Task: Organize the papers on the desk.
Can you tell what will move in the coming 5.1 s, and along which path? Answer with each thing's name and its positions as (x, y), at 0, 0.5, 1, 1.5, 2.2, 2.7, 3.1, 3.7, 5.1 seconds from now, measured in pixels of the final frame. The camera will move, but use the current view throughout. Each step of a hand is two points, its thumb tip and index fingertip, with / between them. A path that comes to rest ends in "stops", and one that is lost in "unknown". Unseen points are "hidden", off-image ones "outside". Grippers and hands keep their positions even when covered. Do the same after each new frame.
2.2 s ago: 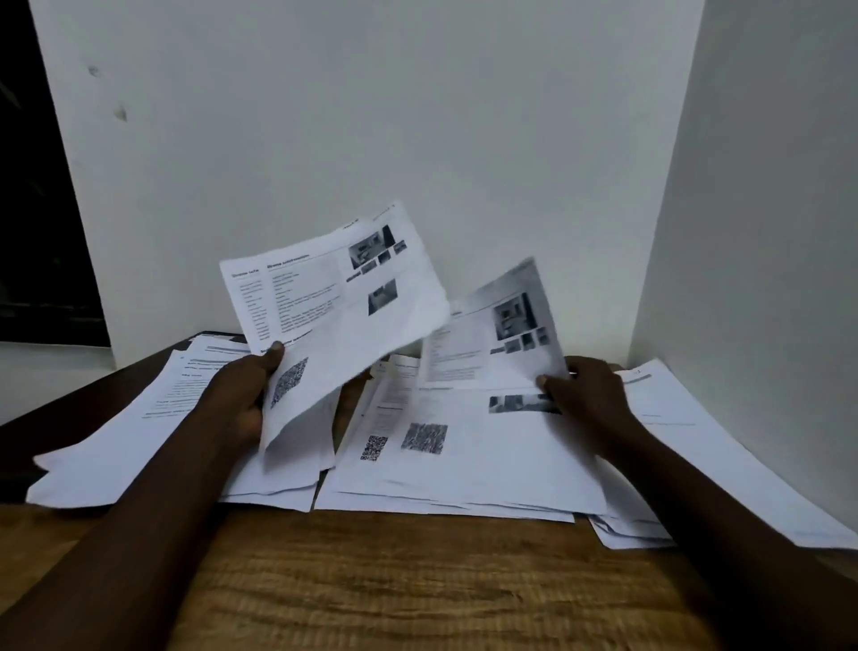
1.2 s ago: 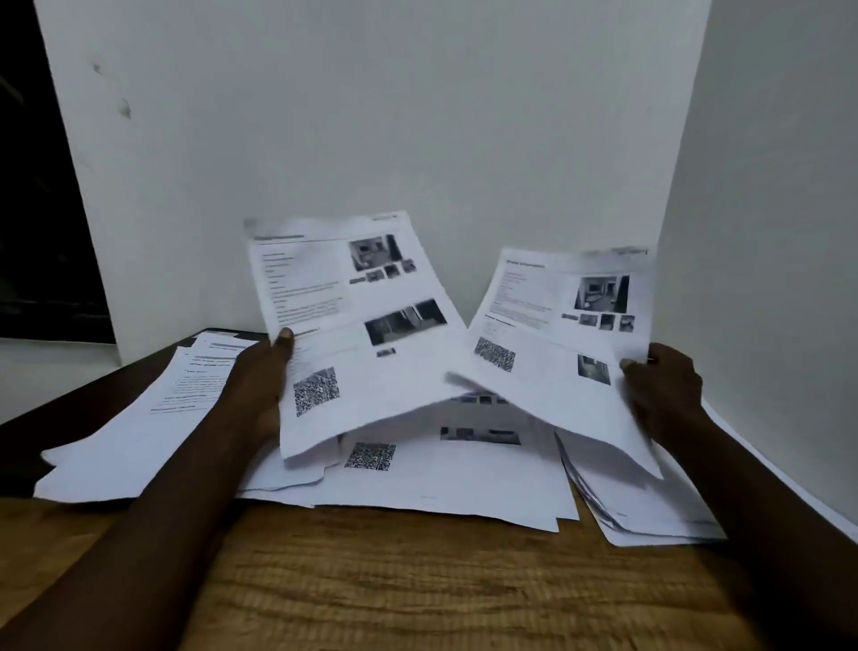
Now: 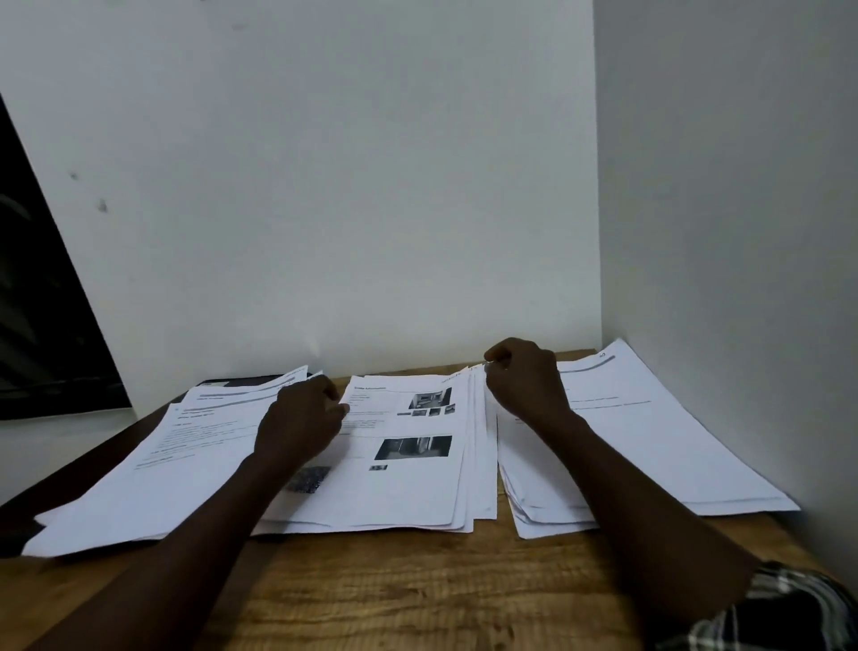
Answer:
stack of printed text pages: (623, 436) (623, 436) (623, 436) (623, 436) (575, 434) (568, 437) (574, 441) (555, 406) (534, 299)
sheet with QR code and wide dark photo: (379, 446) (379, 446) (379, 446) (379, 446) (355, 449) (332, 454) (341, 450) stops
left hand: (346, 404)/(337, 403) (410, 393)/(411, 402) (471, 409)/(479, 404) (495, 451)/(496, 446) (490, 441)/(496, 435) (477, 437)/(476, 430) (504, 402)/(488, 440) (485, 399)/(500, 386) (500, 314)/(494, 297)
right hand: (498, 369)/(486, 357) (472, 381)/(460, 376) (578, 347)/(578, 337) (606, 367)/(610, 354) (569, 381)/(586, 357) (569, 393)/(587, 363) (579, 406)/(595, 386) (560, 369)/(611, 332) (591, 250)/(603, 232)

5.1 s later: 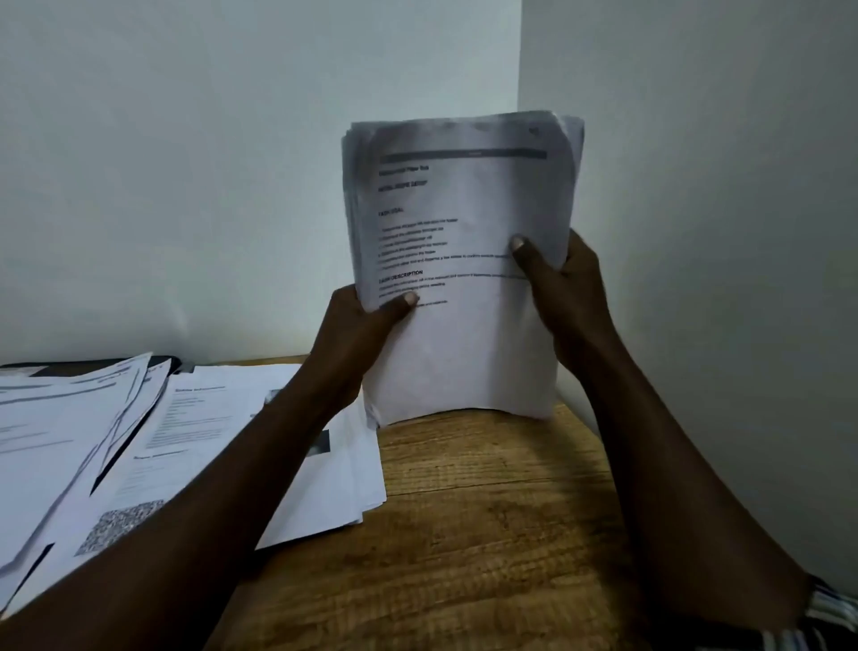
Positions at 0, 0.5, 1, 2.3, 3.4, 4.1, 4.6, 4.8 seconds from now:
stack of printed text pages: (463, 275) (477, 283) (496, 299) (308, 452) (305, 451) (319, 463) (306, 456) (308, 458)
printed text sheet: hidden hidden hidden hidden (437, 408) (517, 465) (516, 479) (516, 479)
left hand: (418, 292)/(412, 273) (416, 371)/(413, 358) (411, 452)/(434, 385) (259, 392)/(279, 372) (243, 390)/(252, 365) (251, 393)/(261, 378) (240, 385)/(251, 361) (244, 390)/(258, 368)
right hand: (517, 230)/(527, 214) (542, 244)/(538, 253) (561, 252)/(561, 253) (402, 363)/(398, 360) (437, 317)/(441, 318) (441, 408)/(449, 385) (410, 356)/(400, 365) (409, 365)/(414, 363)

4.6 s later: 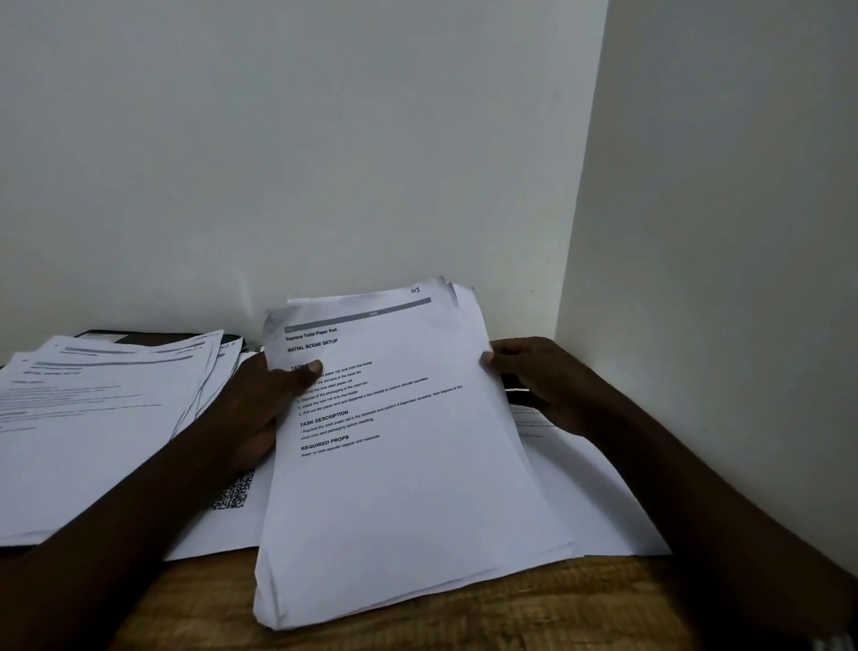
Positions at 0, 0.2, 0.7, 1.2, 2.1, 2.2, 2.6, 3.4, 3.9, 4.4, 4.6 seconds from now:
printed text sheet: hidden (506, 398) (538, 421) (581, 464) (605, 490) hidden hidden hidden hidden hidden hidden
printed text sheet: hidden hidden hidden hidden (517, 409) (549, 412) (574, 454) (575, 478) hidden hidden hidden
printed text sheet: hidden hidden hidden hidden hidden hidden hidden hidden (544, 420) (579, 466) (579, 466)
right hand: (481, 355)/(469, 363) (481, 364)/(485, 363) (521, 344)/(532, 349) (529, 405)/(552, 383) (494, 355)/(513, 372) (544, 343)/(568, 361) (534, 386)/(561, 354) (476, 378)/(466, 374) (521, 343)/(544, 345) (560, 381)/(572, 347) (459, 375)/(448, 388)

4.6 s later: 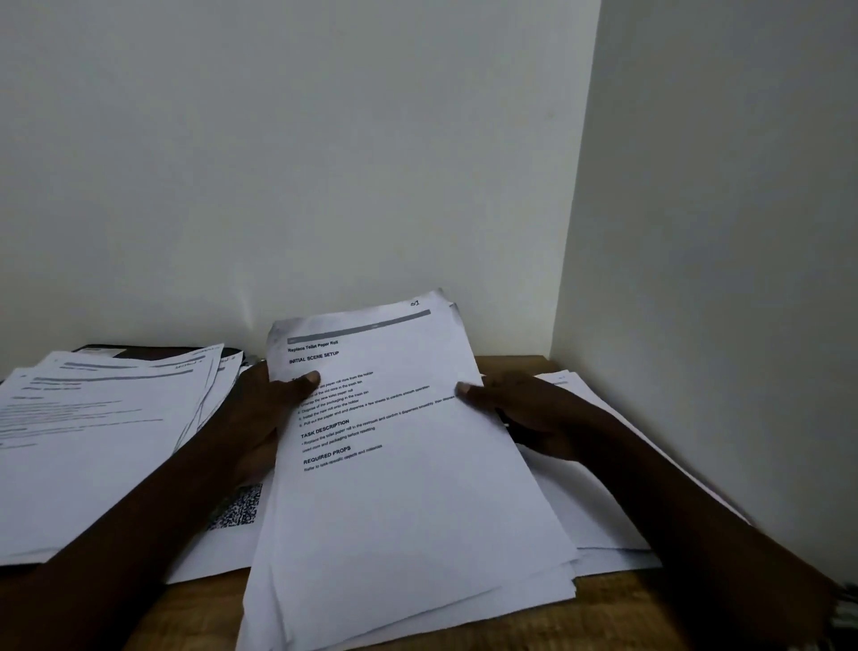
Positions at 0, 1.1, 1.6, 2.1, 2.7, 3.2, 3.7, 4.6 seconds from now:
stack of printed text pages: (399, 454) (397, 451) (403, 451) (407, 453) (397, 459) (408, 444) (408, 446) (548, 475)
printed text sheet: hidden (558, 420) (600, 486) (600, 486) hidden hidden hidden hidden
printed text sheet: hidden hidden hidden (491, 343) (575, 445) (595, 490) (595, 490) hidden
left hand: (319, 379)/(327, 357) (322, 384)/(320, 358) (321, 380)/(324, 351) (323, 384)/(328, 359) (320, 388)/(326, 361) (313, 379)/(321, 364) (313, 385)/(327, 370) (475, 394)/(434, 350)
right hand: (458, 388)/(448, 401) (560, 345)/(590, 370) (522, 343)/(512, 363) (472, 381)/(488, 399) (583, 368)/(588, 378) (465, 388)/(463, 408) (525, 356)/(536, 388) (566, 414)/(588, 392)

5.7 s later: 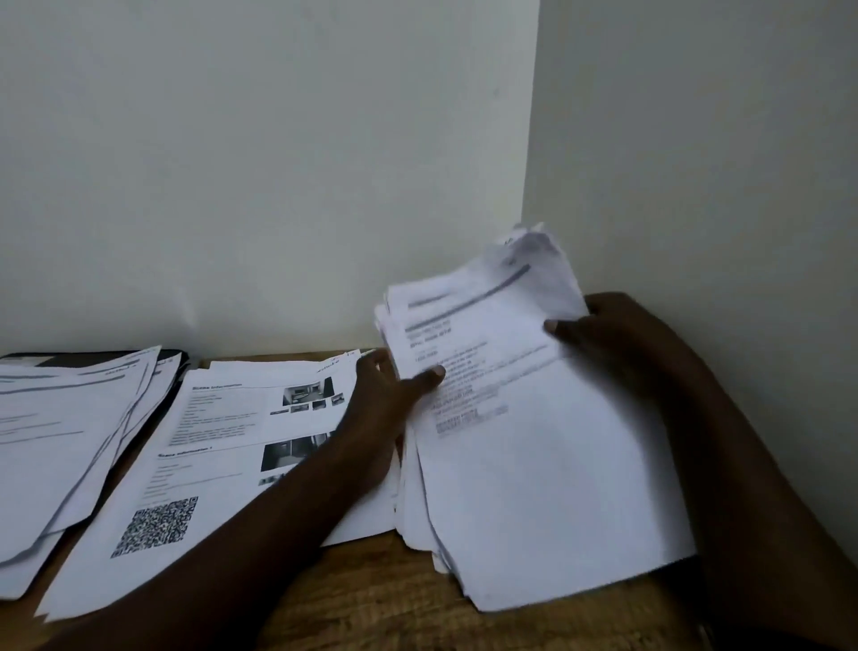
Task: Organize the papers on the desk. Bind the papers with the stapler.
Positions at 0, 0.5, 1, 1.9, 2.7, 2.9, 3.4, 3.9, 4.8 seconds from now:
stack of printed text pages: (523, 416) (475, 207) (487, 281) (480, 282) (441, 351) (367, 406) (377, 451) (366, 470) (358, 476)
left hand: (446, 371)/(406, 353) (406, 225)/(408, 210) (440, 283)/(430, 248) (443, 361)/(421, 339) (293, 209)/(346, 245) (296, 282)/(330, 288) (303, 364)/(325, 354) (276, 343)/(288, 333) (260, 360)/(269, 357)
right hand: (544, 323)/(558, 334) (559, 219)/(544, 211) (542, 234)/(552, 212) (520, 270)/(528, 252) (495, 304)/(485, 300) (421, 359)/(409, 356) (435, 304)/(414, 312) (421, 318)/(401, 320) (420, 346)/(427, 328)

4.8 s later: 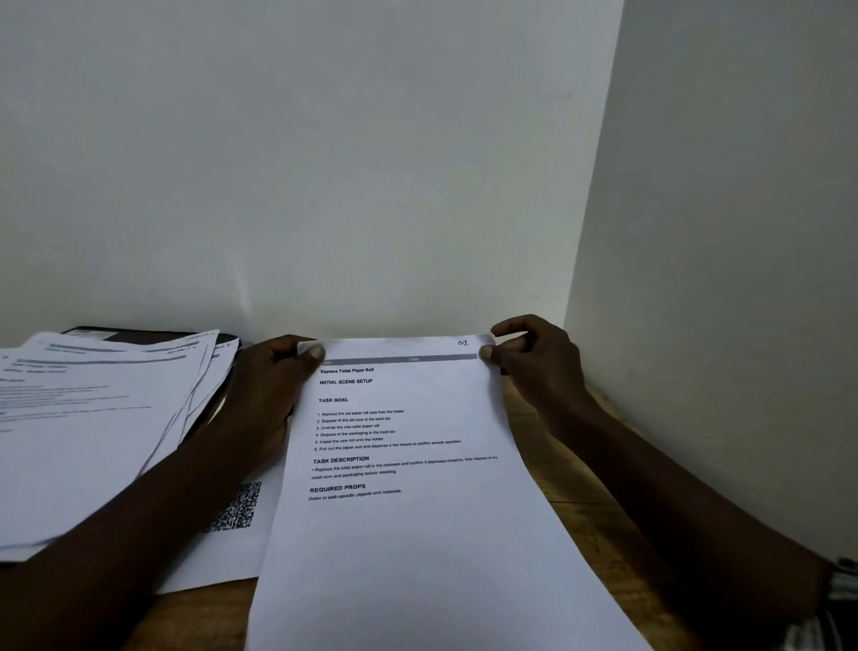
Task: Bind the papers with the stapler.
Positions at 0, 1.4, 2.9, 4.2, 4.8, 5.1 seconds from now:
left hand: (322, 351)/(333, 348) (304, 335)/(312, 333) (305, 337)/(315, 334) (308, 337)/(318, 333) (301, 336)/(308, 333) (295, 336)/(302, 333)
right hand: (481, 350)/(490, 332) (476, 342)/(489, 327) (482, 338)/(489, 326) (459, 355)/(495, 313) (469, 345)/(473, 344) (456, 318)/(453, 387)

